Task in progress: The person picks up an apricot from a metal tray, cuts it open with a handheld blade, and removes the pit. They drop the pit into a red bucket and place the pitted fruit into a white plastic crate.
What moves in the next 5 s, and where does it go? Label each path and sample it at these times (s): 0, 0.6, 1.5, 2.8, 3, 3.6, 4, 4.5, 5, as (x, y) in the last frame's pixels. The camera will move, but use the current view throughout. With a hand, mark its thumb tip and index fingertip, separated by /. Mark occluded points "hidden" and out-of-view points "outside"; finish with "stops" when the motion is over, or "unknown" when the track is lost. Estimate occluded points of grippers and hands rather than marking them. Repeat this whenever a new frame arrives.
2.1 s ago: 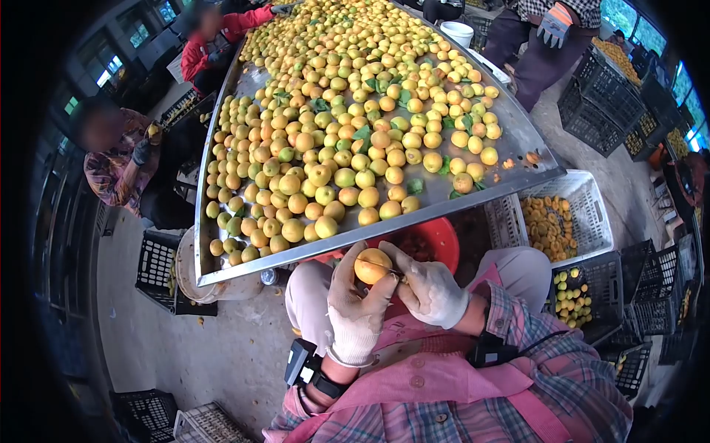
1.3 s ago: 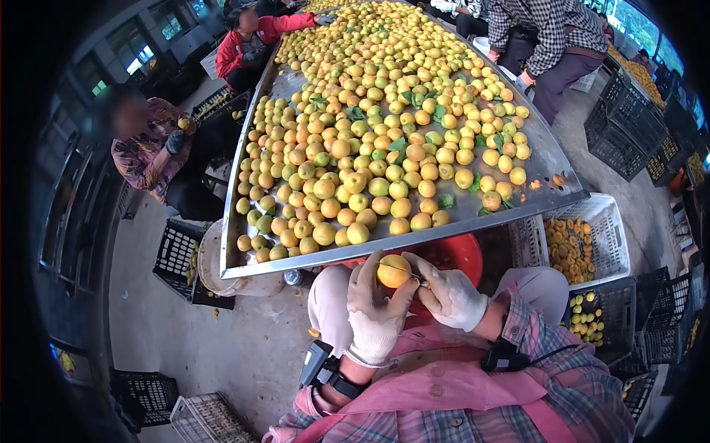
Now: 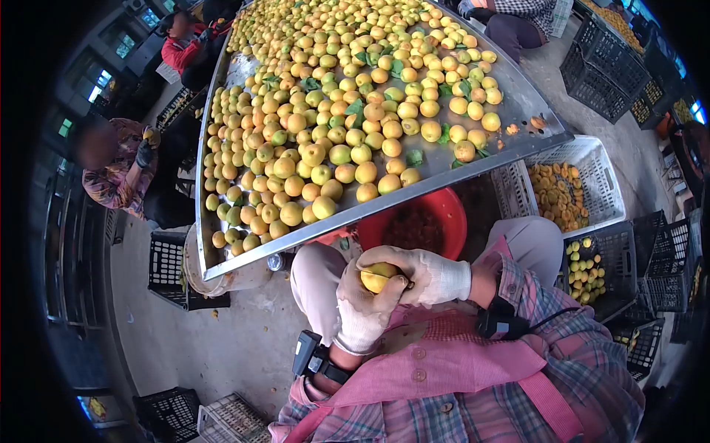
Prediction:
yellow apricot: (378, 277) (394, 306) (384, 272) (387, 272) (384, 270) (386, 271) (385, 282) (395, 296) (394, 314)
curved knife with red handle: (406, 282) (420, 308) (414, 284) (415, 284) (412, 281) (412, 284) (411, 292) (419, 302) (417, 316)
left hand: (397, 278)/(379, 259) (417, 315)/(401, 290) (400, 288)/(389, 256) (407, 287)/(385, 258) (404, 283)/(382, 257) (403, 279)/(388, 260) (403, 284)/(393, 267) (411, 299)/(398, 281) (409, 317)/(399, 296)
right hand: (390, 301)/(361, 261) (409, 333)/(376, 295) (395, 299)/(385, 237) (402, 288)/(384, 237) (400, 287)/(382, 236) (403, 288)/(382, 240) (398, 304)/(369, 266) (410, 323)/(374, 286) (413, 335)/(377, 308)

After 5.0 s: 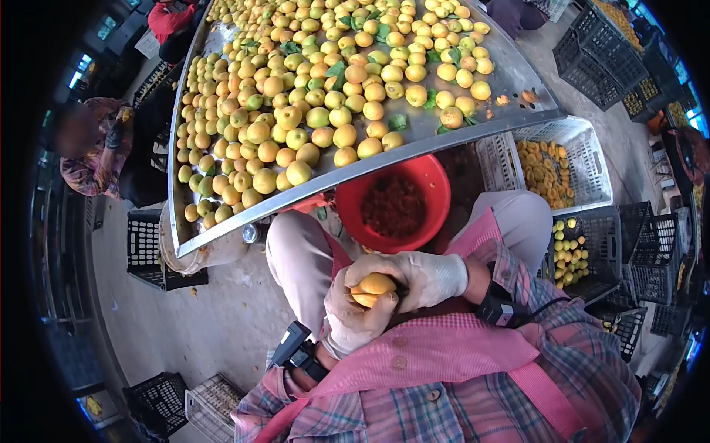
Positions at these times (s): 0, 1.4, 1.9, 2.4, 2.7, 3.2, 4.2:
yellow apricot: (374, 289) (360, 258) (366, 274) (375, 279) (376, 282) (378, 296) (380, 294)
curved knife with red handle: (399, 291) (464, 180) (444, 189) (456, 158) (484, 160) (481, 198) (403, 236)
left hand: (391, 293)/(379, 269) (320, 246)/(362, 228) (334, 253)/(380, 243) (342, 251)/(388, 252) (367, 300)/(395, 254) (368, 307)/(398, 267) (367, 264)/(395, 272)
right hand: (395, 312)/(355, 282) (408, 162)/(407, 191) (374, 199)/(369, 195) (416, 149)/(383, 140) (457, 145)/(415, 132) (424, 210)/(388, 200) (345, 254)/(334, 251)

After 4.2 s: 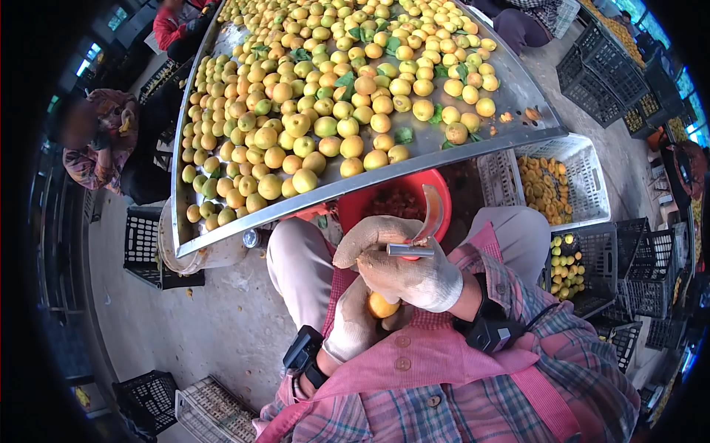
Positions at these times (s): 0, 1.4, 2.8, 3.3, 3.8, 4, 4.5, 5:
yellow apricot: (384, 303) (378, 295) (358, 277) (358, 285) (351, 281) (348, 273) (330, 252) (377, 246)
curved knife with red handle: (413, 248) (380, 222) (392, 258) (392, 272) (389, 263) (386, 258) (404, 236) (412, 239)
apricot half: hidden hidden hidden hidden hidden hidden (374, 246) (398, 269)
left hand: (373, 274)/(399, 282) (361, 274)/(378, 271) (395, 303)/(355, 250) (398, 307)/(355, 252) (370, 288)/(352, 253) (352, 274)/(352, 254) (314, 250)/(330, 230) (359, 239)/(379, 218)
right hand: (356, 263)/(346, 260) (343, 258)/(342, 251) (363, 265)/(357, 265) (359, 290)/(351, 244) (360, 277)/(350, 263) (358, 273)/(352, 262) (379, 242)/(360, 235) (392, 248)/(376, 260)

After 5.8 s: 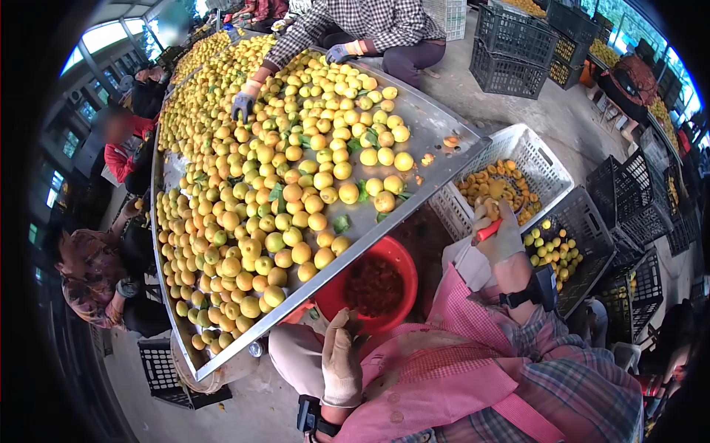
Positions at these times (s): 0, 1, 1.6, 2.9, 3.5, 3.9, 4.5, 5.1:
yellow apricot: (351, 326) (334, 340) (344, 351) (351, 364) (356, 366) (341, 365) (354, 371) (376, 378)
curved knife with red handle: (488, 229) (376, 272) (358, 324) (357, 306) (370, 332) (369, 322) (359, 342) (362, 351)
left hand: (338, 332)/(343, 311) (338, 342)/(333, 322) (370, 350)/(357, 335) (315, 350)/(345, 338) (327, 352)/(355, 343) (302, 355)/(348, 349) (322, 359)/(358, 347) (358, 364)/(373, 358)
right hand: (500, 198)/(485, 199) (350, 270)/(357, 291) (315, 343)/(327, 343) (321, 297)/(331, 327) (330, 330)/(338, 341) (334, 317)/(341, 333) (323, 362)/(337, 363) (334, 384)/(350, 377)

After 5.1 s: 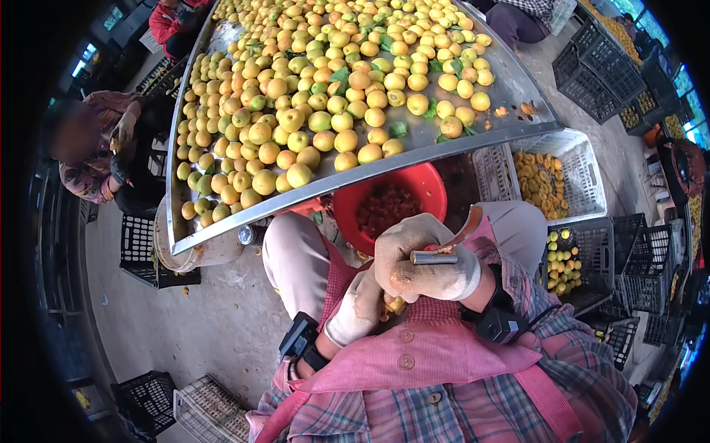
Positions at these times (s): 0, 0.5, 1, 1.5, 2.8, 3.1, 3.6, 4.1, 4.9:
yellow apricot: (392, 303) (386, 295) (381, 287) (391, 314) (381, 288) (381, 285) (371, 271) (371, 271) (382, 263)
curved knife with red handle: (437, 254) (424, 277) (449, 219) (415, 269) (440, 215) (445, 215) (478, 213) (467, 250) (475, 223)
left hand: (381, 279)/(395, 279) (388, 283)/(403, 267) (351, 256)/(395, 269) (383, 284)/(399, 294) (403, 305)/(400, 271) (409, 302)/(400, 270) (392, 289)/(385, 251) (399, 279)/(379, 247) (374, 267)/(392, 247)
right hand: (388, 289)/(399, 287) (384, 315)/(394, 302) (409, 214)/(411, 237) (369, 301)/(383, 298) (412, 201)/(411, 243) (411, 199)/(411, 240) (435, 193)/(436, 230) (420, 237)/(418, 246) (442, 195)/(439, 233)

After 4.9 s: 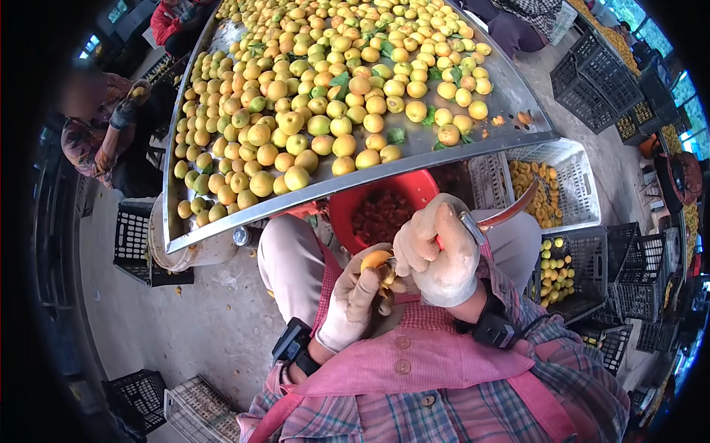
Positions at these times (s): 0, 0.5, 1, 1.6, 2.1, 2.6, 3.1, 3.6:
yellow apricot: (378, 267) (382, 294) (372, 281) (359, 265) (371, 258) (377, 260) stops
curved knife with red handle: (472, 229) (437, 247) (414, 297) (398, 259) (395, 260) (391, 265) (387, 275) (398, 256)
left hand: (370, 270)/(388, 252) (365, 268)/(388, 276) (378, 281)/(399, 288) (335, 256)/(364, 250) (378, 264)/(383, 256) (371, 264)/(382, 262) (366, 274)/(367, 269) (356, 253)/(375, 251)
right hand: (440, 201)/(436, 238) (391, 249)/(396, 265) (368, 316)/(378, 308) (377, 272)/(363, 241) (378, 283)/(361, 237) (376, 285)/(366, 252) (379, 285)/(367, 259) (384, 269)/(374, 246)

